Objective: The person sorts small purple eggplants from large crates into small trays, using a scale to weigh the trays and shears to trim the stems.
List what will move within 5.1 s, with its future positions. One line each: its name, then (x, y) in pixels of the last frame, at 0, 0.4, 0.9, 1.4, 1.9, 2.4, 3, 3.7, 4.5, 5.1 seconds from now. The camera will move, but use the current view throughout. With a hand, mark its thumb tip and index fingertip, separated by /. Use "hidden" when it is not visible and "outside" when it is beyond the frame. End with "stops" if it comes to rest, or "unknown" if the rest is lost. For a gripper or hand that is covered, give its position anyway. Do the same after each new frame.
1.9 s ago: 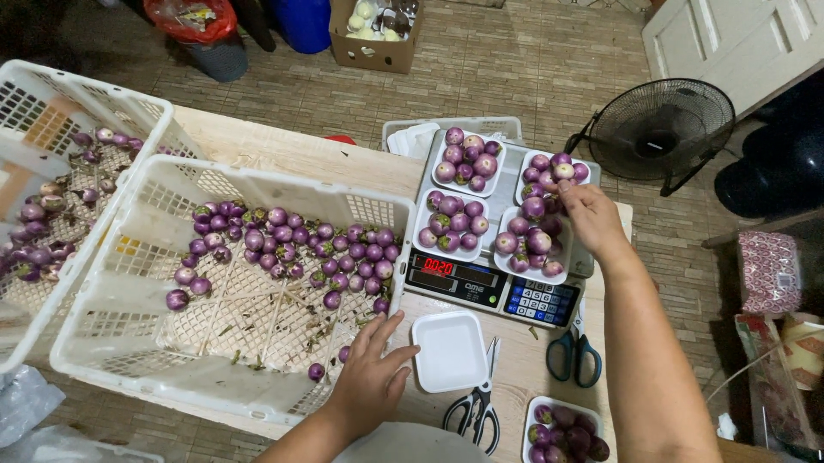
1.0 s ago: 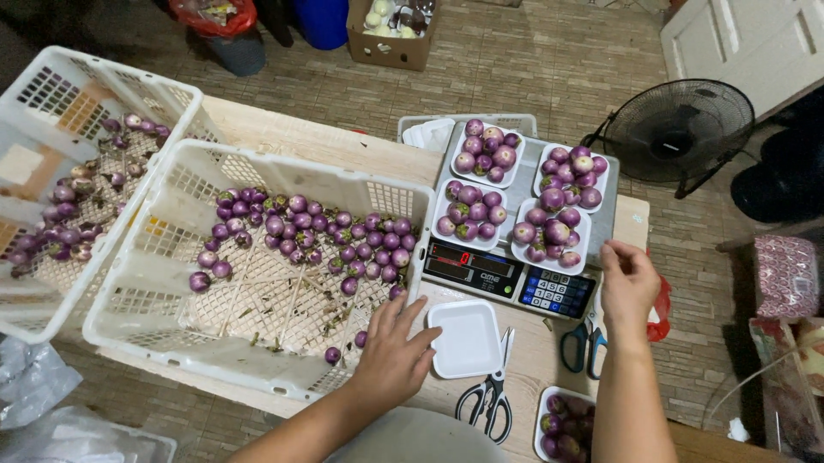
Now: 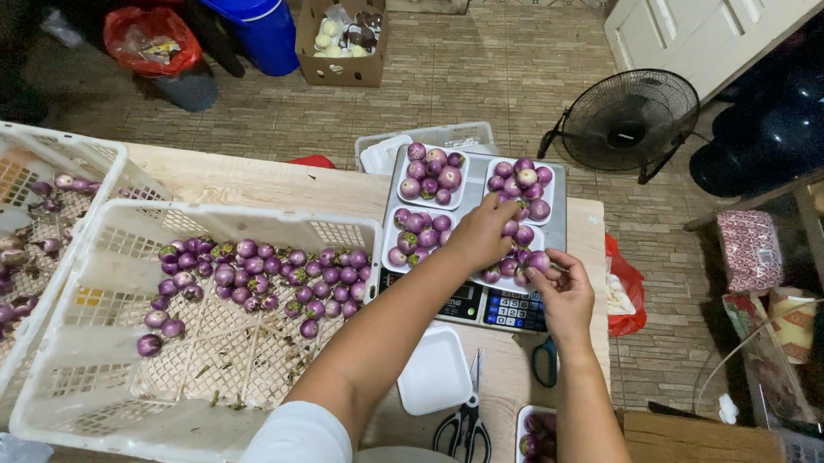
white foam tray of eggplants: (518, 255) (518, 255) (518, 255) (518, 255) (518, 255) (518, 255) (518, 255) (518, 255) (507, 259) (506, 373)
black and white shears: (469, 410) (469, 410) (469, 410) (469, 410) (469, 410) (469, 410) (469, 410) (469, 410) (469, 410) (439, 437)
white foam tray: (434, 370) (434, 370) (434, 370) (434, 370) (434, 370) (434, 370) (434, 370) (434, 370) (403, 351) (407, 360)
white foam tray stack: (434, 373) (434, 373) (434, 373) (434, 373) (434, 373) (434, 373) (434, 373) (434, 373) (401, 357) (403, 369)
small pale purple eggplant: (537, 262) (540, 256) (553, 246) (564, 273) (544, 272) (531, 273) (525, 276) (525, 276) (532, 280) (531, 401)
left hand: (507, 240)/(515, 220) (511, 264)/(515, 229) (506, 280)/(518, 253) (513, 286)/(519, 266) (501, 294)/(512, 244) (509, 299)/(521, 269) (513, 349)/(506, 329) outside (413, 418)/(444, 398) outside/(460, 450)
right hand: (528, 272)/(550, 251) (527, 264)/(552, 246) (546, 253)/(569, 240) (558, 276)/(579, 264) (539, 277)/(559, 263) (519, 282)/(541, 265) (549, 293)/(567, 283) (465, 455)/(449, 369) (536, 292)/(545, 278) (535, 418)/(541, 395)

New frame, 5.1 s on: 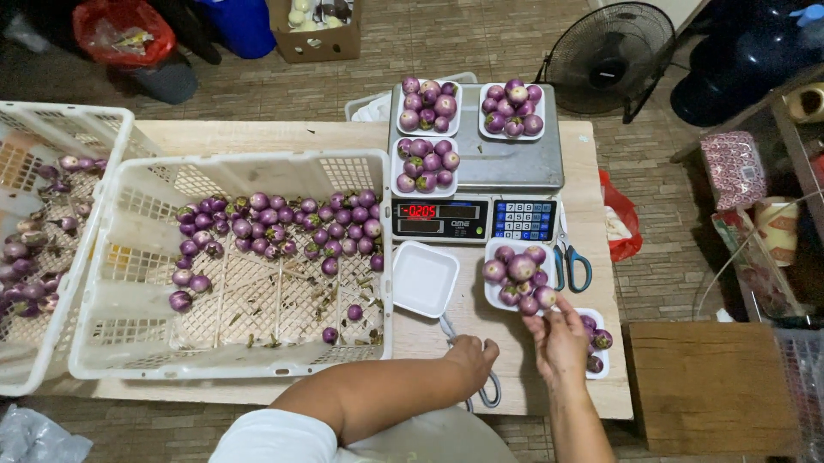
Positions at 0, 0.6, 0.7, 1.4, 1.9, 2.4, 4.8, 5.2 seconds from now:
white foam tray of eggplants: (519, 277) (495, 293) (494, 294) (485, 298) stops
black and white shears: (463, 354) (461, 359) (460, 359) (455, 367) (455, 367) (455, 367) (343, 358) (251, 345)
white foam tray: (424, 278) (424, 278) (424, 278) (424, 278) (426, 280) (460, 226) (256, 301) (256, 301)
small pale purple eggplant: (545, 297) (512, 316) (510, 317) stops
small purple eggplant: hidden hidden hidden (344, 328) (344, 328) (344, 328) (265, 315) (262, 327)
left hand: (464, 389)/(484, 362) (451, 394)/(483, 367) (457, 393)/(479, 374) (342, 355)/(352, 322) (305, 375)/(312, 347) (207, 375)/(218, 343) (212, 330)/(223, 301) (214, 349)/(224, 322)
right hand: (550, 313)/(554, 295) (512, 327)/(523, 315) (511, 327)/(520, 317) (545, 237)/(557, 232) (448, 269)/(458, 253) (503, 228)/(512, 223) (337, 391)/(364, 375) (249, 391)/(302, 357)

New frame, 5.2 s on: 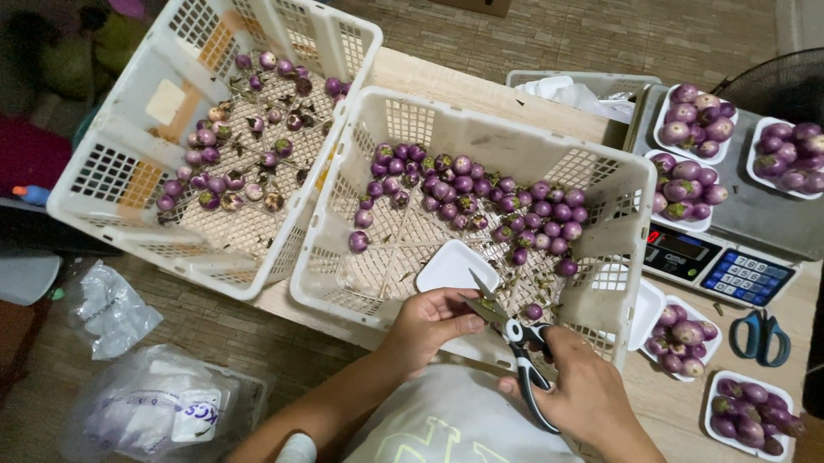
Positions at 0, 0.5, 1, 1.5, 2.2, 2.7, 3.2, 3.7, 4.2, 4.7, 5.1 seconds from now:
black and white shears: (516, 334) (515, 339) (644, 378) (661, 407) (655, 414) (618, 398) hidden hidden hidden hidden hidden
small purple eggplant: (483, 306) (474, 315) (446, 266) hidden hidden hidden hidden hidden hidden hidden hidden
small purple eggplant: (566, 268) (566, 268) (566, 268) (587, 284) (497, 276) (441, 272) (443, 267) (444, 259) (452, 258) (452, 249) (443, 263)
small purple eggplant: (532, 311) (532, 311) (532, 311) (532, 311) (532, 311) (532, 311) (510, 299) (488, 288) (466, 276) (466, 270) (452, 281)
small purple eggplant: (501, 325) (501, 325) (501, 325) (501, 325) (501, 325) (501, 325) (501, 325) (498, 324) (463, 299) (449, 278) (435, 285)
small purple eggplant with green cap: hidden hidden hidden hidden hidden hidden hidden hidden hidden (547, 222) (534, 232)
left hand: (477, 326)/(479, 298) (482, 328)/(481, 302) (531, 275)/(555, 268) (594, 293)/(595, 273) (456, 298)/(459, 280) (447, 289)/(434, 247) (453, 291)/(439, 254) (447, 279)/(446, 247) (449, 281)/(461, 244) (449, 266)/(461, 233) (433, 285)/(452, 254)
right hand: (501, 378)/(542, 357) (509, 376)/(533, 369) (615, 390)/(623, 416) (623, 427)/(641, 457) (626, 423)/(641, 435) (609, 422)/(636, 413) (528, 331)/(519, 310) (504, 336)/(488, 323) (562, 241)/(575, 229) (546, 230)/(552, 208) (534, 241)/(543, 217)

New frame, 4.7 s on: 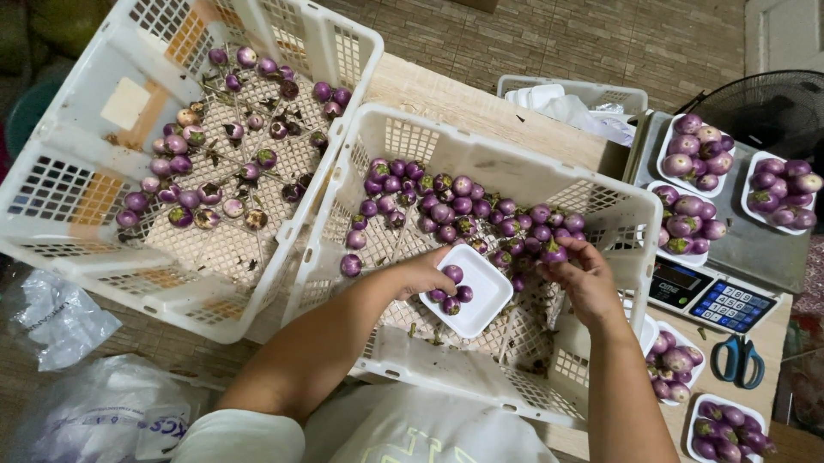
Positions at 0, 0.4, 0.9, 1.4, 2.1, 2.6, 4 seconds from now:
black and white shears: hidden hidden (651, 446) (611, 415) (614, 452) (588, 440) hidden
white foam tray: (467, 291) (448, 308) stops
small purple eggplant: (452, 274) (444, 291) (427, 291) (427, 291) (427, 291) (427, 291) hidden
small purple eggplant: (463, 293) (451, 307) hidden hidden hidden hidden hidden
small purple eggplant: (449, 306) (436, 316) hidden hidden hidden hidden hidden
small purple eggplant with green cap: (554, 253) (540, 264) (525, 356) (528, 363) (575, 400) (545, 397) hidden
left hand: (451, 295)/(462, 258) (436, 319)/(453, 282) (526, 360)/(534, 343) (540, 389)/(534, 351) (591, 434)/(573, 386) (564, 424)/(540, 388) (599, 264)/(605, 251)
right hand: (552, 262)/(559, 238) (541, 274)/(550, 248) (526, 398)/(556, 343) (603, 441)/(624, 433) outside/(608, 455) outside unknown

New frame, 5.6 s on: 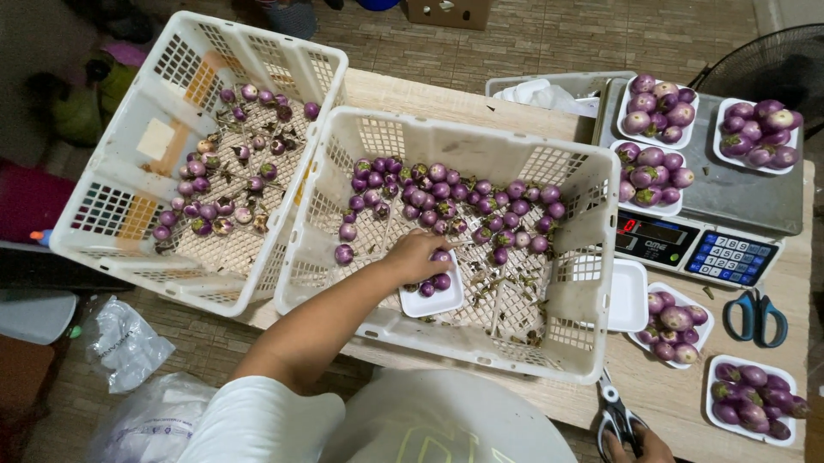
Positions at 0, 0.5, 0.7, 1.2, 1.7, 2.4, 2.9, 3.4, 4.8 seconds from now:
white foam tray: (431, 286) (429, 284) (429, 285) (436, 281) (448, 271) (472, 271) (504, 277) (688, 252) (751, 203)
small purple eggplant: hidden hidden hidden (492, 241) (474, 264) (501, 285) (536, 289) (732, 274) hidden
left hand: (446, 267)/(445, 251) (420, 255)/(423, 254) (420, 259)/(418, 257) (422, 250)/(428, 251) (426, 239)/(436, 239) (434, 240)/(444, 238) (459, 247)/(468, 241) (541, 281)/(548, 272) (504, 225)/(489, 198)
right hand: (605, 436)/(633, 424) (503, 264)/(510, 245) (480, 255)/(478, 227) (499, 251)/(493, 230) (481, 277)/(477, 247) (501, 303)/(512, 283) (545, 315)/(554, 284) (728, 292)/(735, 269) (548, 210)/(546, 193)

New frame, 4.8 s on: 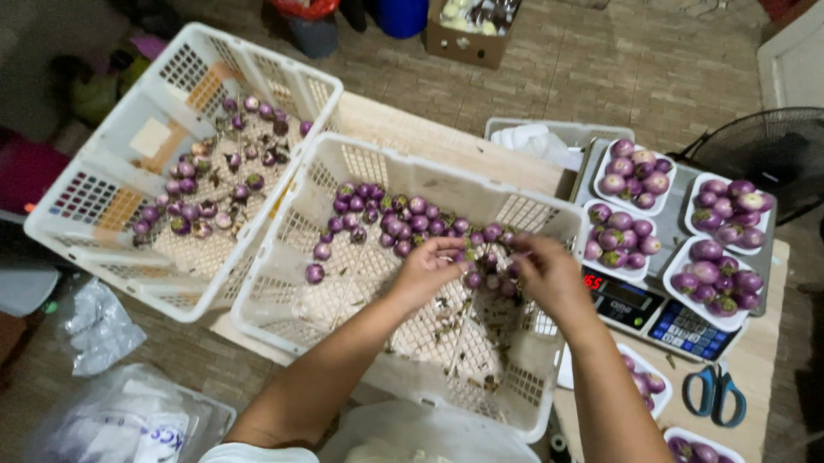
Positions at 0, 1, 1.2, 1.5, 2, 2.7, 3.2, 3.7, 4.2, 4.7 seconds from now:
black and white shears: (559, 445) (561, 455) outside (523, 427) (473, 396) (547, 437) (519, 390) (483, 374) (532, 410) (560, 460)
small purple eggplant with green stem: hidden (459, 319) (457, 329) (466, 352) (437, 355) (452, 332) (462, 315) (458, 311) (455, 308) hidden
small purple eggplant: hidden hidden hidden hidden hidden hidden (486, 310) (460, 326) hidden hidden
left hand: (469, 267)/(460, 238) (466, 329)/(468, 311) (462, 345)/(469, 324) (467, 372)/(479, 345) (441, 369)/(445, 357) (490, 272)/(490, 269) (489, 297)/(491, 300) (463, 337)/(460, 323) (483, 288)/(487, 297) (529, 281)/(524, 266)
right hand: (514, 259)/(514, 242) outside outside outside/(536, 437) (460, 432)/(494, 439) (515, 455)/outside (484, 417)/(532, 433) (456, 406)/(488, 426) (505, 432)/outside outside

